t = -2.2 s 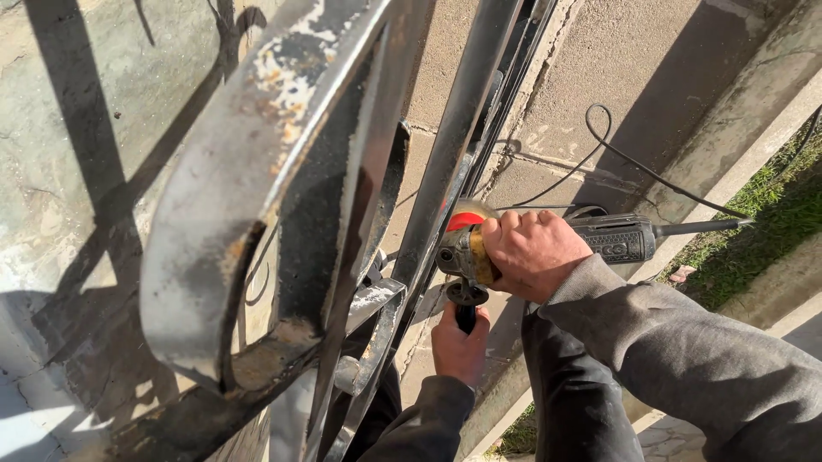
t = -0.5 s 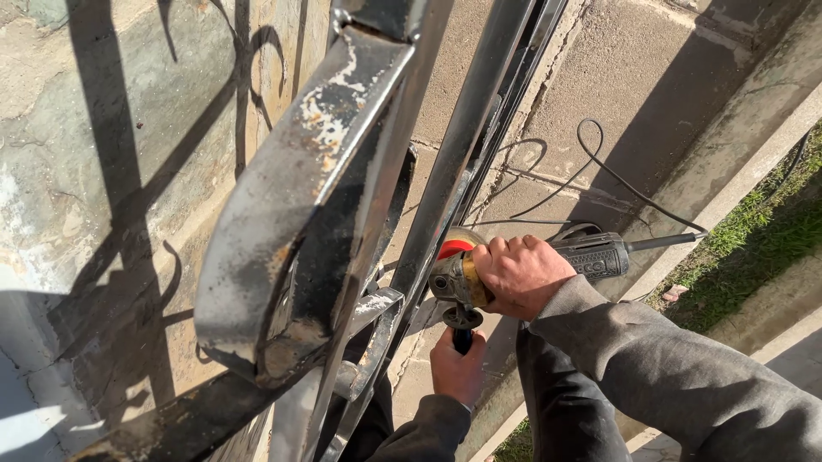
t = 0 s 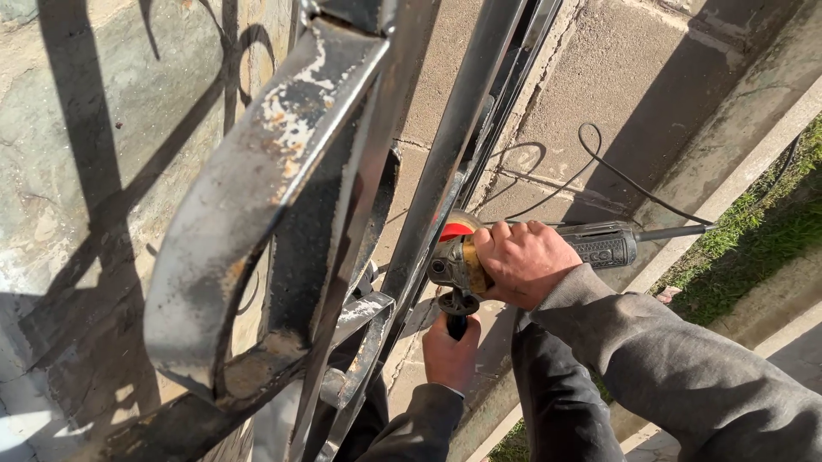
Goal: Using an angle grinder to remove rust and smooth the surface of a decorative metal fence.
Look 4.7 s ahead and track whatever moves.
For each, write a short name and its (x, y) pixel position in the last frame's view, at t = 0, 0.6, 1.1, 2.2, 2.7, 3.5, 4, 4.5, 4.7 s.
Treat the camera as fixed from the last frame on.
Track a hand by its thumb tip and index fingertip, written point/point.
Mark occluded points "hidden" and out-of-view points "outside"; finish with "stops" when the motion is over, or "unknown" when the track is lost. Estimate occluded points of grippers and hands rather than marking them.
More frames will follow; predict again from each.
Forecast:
yellow and black angle grinder with red wire brush: (529, 254) (536, 246) (531, 241) (550, 220) (550, 220) (550, 220) (539, 238) (547, 236) (546, 238)
left hand: (474, 318)/(471, 308) (477, 313)/(471, 305) (473, 302)/(466, 294) (477, 298)/(460, 277) (480, 298)/(467, 282) (480, 296)/(467, 285) (479, 313)/(469, 303) (473, 305)/(465, 300) (477, 303)/(466, 297)
right hand: (490, 276)/(488, 228) (484, 291)/(495, 217) (481, 275)/(485, 214) (481, 260)/(508, 190) (487, 266)/(511, 191) (484, 266)/(512, 192) (481, 278)/(489, 206) (482, 277)/(509, 210) (485, 278)/(505, 207)

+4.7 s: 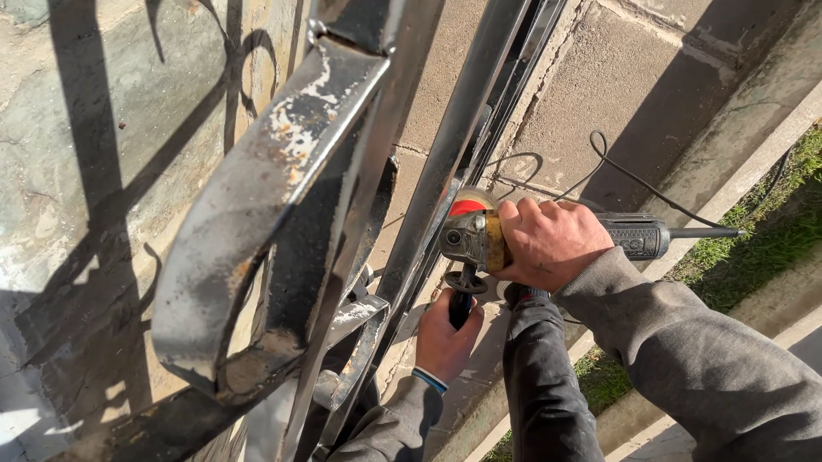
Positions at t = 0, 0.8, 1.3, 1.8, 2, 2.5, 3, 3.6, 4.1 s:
yellow and black angle grinder with red wire brush: (550, 239) (565, 168) (554, 139) (559, 128) (540, 125) (530, 129) (525, 129) (521, 122) (542, 169)
left hand: (479, 304)/(467, 299) (509, 277)/(490, 270) (539, 243)/(517, 238) (558, 233)/(537, 230) (553, 227)/(532, 229) (555, 231)/(536, 230) (557, 235)/(538, 236) (558, 228)/(536, 228) (592, 261)/(562, 259)
right hand: (489, 277)/(511, 206) (518, 233)/(524, 152) (524, 207)/(526, 130) (546, 199)/(541, 115) (540, 195)/(521, 111) (535, 201)/(517, 111) (535, 205)/(507, 111) (529, 193)/(492, 108) (553, 224)/(505, 178)

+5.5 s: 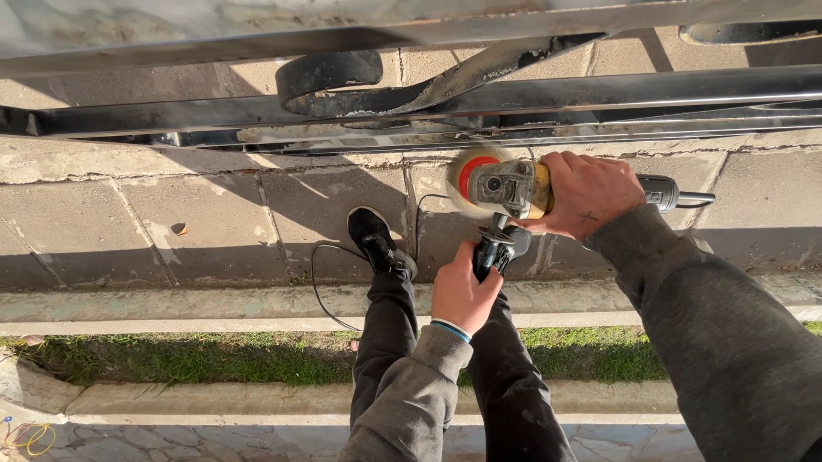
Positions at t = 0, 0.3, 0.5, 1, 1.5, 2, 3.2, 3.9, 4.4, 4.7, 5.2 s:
yellow and black angle grinder with red wire brush: (560, 189) (583, 189) (607, 182) (595, 197) (604, 185) (600, 196) (620, 168) (612, 174) (614, 170) (592, 190) (588, 179)
left hand: (495, 264)/(483, 253) (513, 260)/(501, 240) (527, 249)/(516, 230) (516, 262)/(504, 234) (524, 265)/(508, 245) (523, 270)/(509, 247) (539, 235)/(523, 218) (533, 240)/(516, 224) (531, 242)/(513, 220) (517, 256)/(502, 234) (523, 249)/(505, 230)
right hand: (515, 230)/(551, 168) (542, 223)/(585, 172) (563, 210)/(612, 164) (547, 226)/(591, 184) (559, 218)/(606, 169) (558, 223)/(603, 184) (574, 203)/(627, 160) (565, 207)/(618, 157) (565, 206)/(616, 163) (546, 222)/(592, 172) (546, 217)/(592, 163)

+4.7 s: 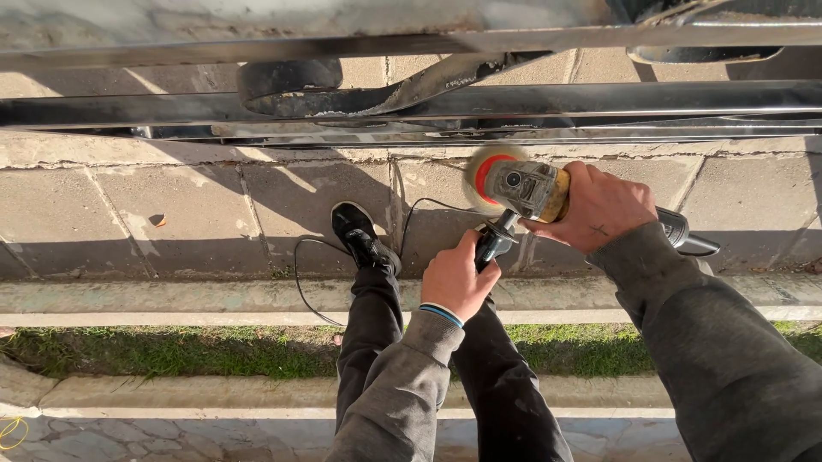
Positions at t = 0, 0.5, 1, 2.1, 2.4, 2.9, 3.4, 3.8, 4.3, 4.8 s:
yellow and black angle grinder with red wire brush: (569, 199) (565, 188) (563, 198) (579, 182) (587, 186) (579, 179) (574, 179) (567, 176) (554, 177) (568, 175)
left hand: (495, 262)/(481, 240) (501, 256)/(484, 236) (501, 259)/(490, 245) (510, 242)/(506, 237) (520, 245)/(513, 239) (513, 241)/(508, 234) (508, 240)/(503, 233) (503, 240)/(500, 233) (491, 243)/(486, 237) (502, 241)/(497, 234)
right hand: (524, 230)/(570, 181) (525, 224)/(570, 172) (529, 234)/(566, 179) (550, 216)/(593, 155) (558, 217)/(604, 162) (548, 215)/(588, 152) (543, 213)/(583, 148) (534, 212)/(574, 148) (523, 215)/(563, 153) (539, 212)/(581, 145)

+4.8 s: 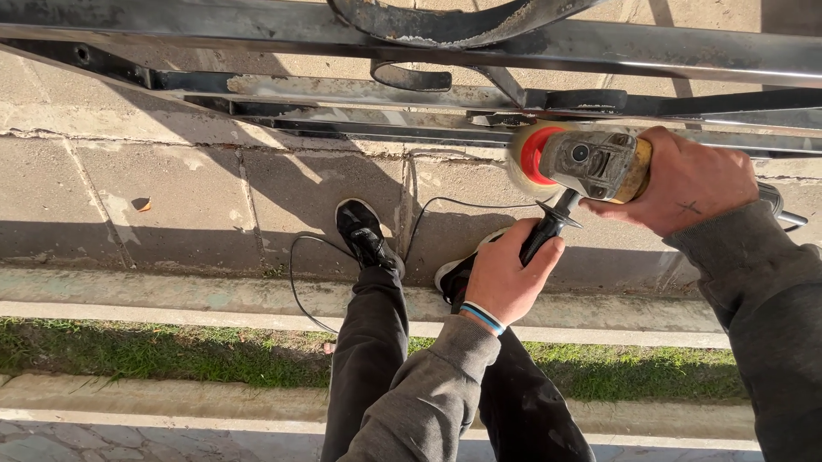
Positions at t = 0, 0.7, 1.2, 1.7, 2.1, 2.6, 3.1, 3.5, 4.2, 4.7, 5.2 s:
yellow and black angle grinder with red wire brush: (638, 171) (640, 172) (641, 179) (645, 212) (648, 184) (650, 187) (666, 157) (673, 173) (616, 219) (607, 219) (571, 215)
left hand: (562, 242)/(550, 235) (566, 239)/(553, 230) (569, 239)/(554, 233) (570, 263)/(553, 255) (568, 238)/(546, 241) (573, 232)/(553, 221) (580, 219)/(559, 196) (573, 215)/(544, 202) (523, 250)/(506, 235) (521, 238)/(508, 221) (466, 246)/(459, 226)
right hand: (593, 213)/(646, 140) (590, 214)/(640, 146) (599, 217)/(653, 152) (599, 245)/(649, 199) (594, 220)/(649, 176) (600, 212)/(647, 164) (607, 186)/(659, 141) (609, 183)/(672, 150) (566, 227)/(612, 183) (561, 221)/(612, 192) (569, 205)/(608, 185)

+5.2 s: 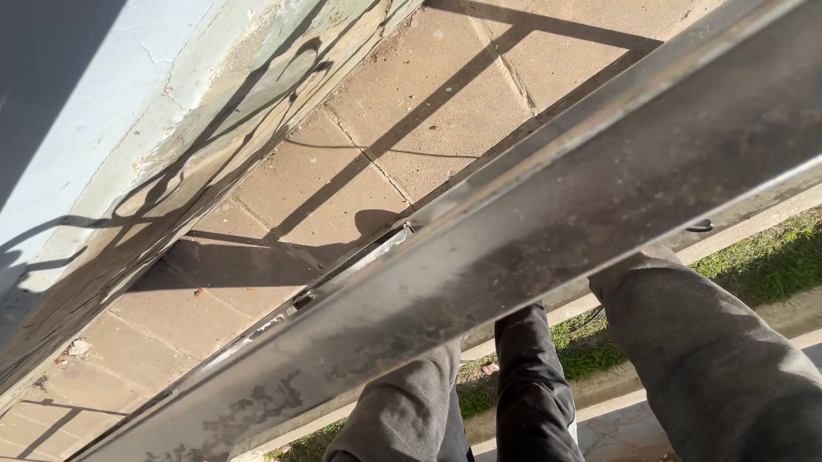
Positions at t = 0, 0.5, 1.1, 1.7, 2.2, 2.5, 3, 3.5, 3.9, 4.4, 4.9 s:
yellow and black angle grinder with red wire brush: (534, 210) (526, 209) (536, 203) (549, 196) (543, 175) (548, 212) (533, 193) (495, 216) (523, 194) (532, 186) (573, 257)
left hand: (490, 262)/(477, 249) (493, 263)/(481, 252) (507, 263)/(495, 252) (501, 255)/(490, 247) (504, 240)/(491, 236) (509, 263)/(495, 248) (503, 254)/(492, 244) (487, 283)/(472, 273) (511, 264)/(502, 256) (510, 255)/(504, 249) (526, 325)/(519, 299)
right hand: (497, 231)/(527, 190) (539, 199)/(562, 164) (517, 242)/(542, 197) (507, 233)/(537, 177) (507, 213)/(531, 162) (517, 245)/(540, 197) (501, 238)/(518, 180) (478, 264)/(470, 206) (496, 249)/(503, 187) (500, 237)/(513, 179) (550, 285)/(582, 231)

